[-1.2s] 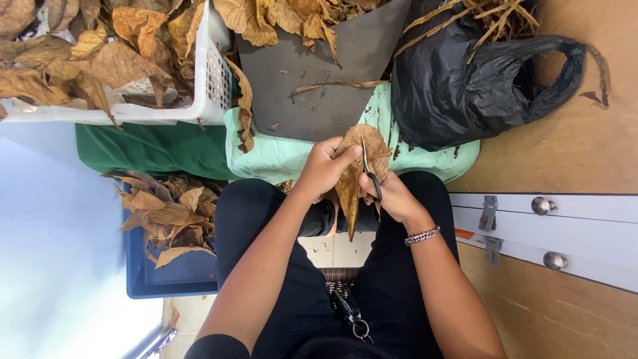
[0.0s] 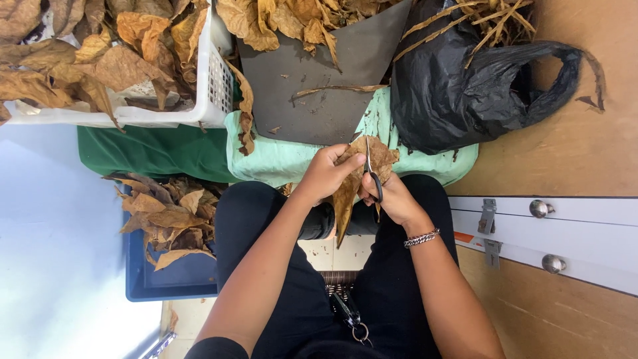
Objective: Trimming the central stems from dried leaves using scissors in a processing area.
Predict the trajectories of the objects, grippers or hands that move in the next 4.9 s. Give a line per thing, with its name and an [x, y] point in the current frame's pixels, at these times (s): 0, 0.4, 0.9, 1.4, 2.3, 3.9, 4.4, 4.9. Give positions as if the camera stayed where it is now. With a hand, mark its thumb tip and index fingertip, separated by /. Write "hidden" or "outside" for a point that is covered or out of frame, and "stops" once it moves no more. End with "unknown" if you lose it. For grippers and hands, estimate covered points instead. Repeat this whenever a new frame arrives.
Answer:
black-handled scissors: [370, 171] [370, 167] [378, 123] [393, 28] [390, 95] [384, 131] hidden hidden
long dried leaf with stem: [347, 187] [345, 188] [340, 172] [327, 152] [323, 150] [332, 86] [317, 83] [313, 86]
smaller dried leaf piece: hidden [387, 149] [400, 97] outside [385, 84] [379, 108] stops
left hand: [362, 156]/[356, 169] [358, 158]/[355, 169] [344, 130]/[333, 152] [305, 113]/[297, 138] [303, 103]/[299, 135] [356, 148]/[351, 149] [346, 137]/[341, 140] [342, 132]/[337, 142]
right hand: [362, 174]/[365, 194] [362, 169]/[365, 191] [359, 122]/[363, 146] [362, 52]/[411, 46] [390, 95]/[345, 118] [353, 138]/[360, 151] unknown

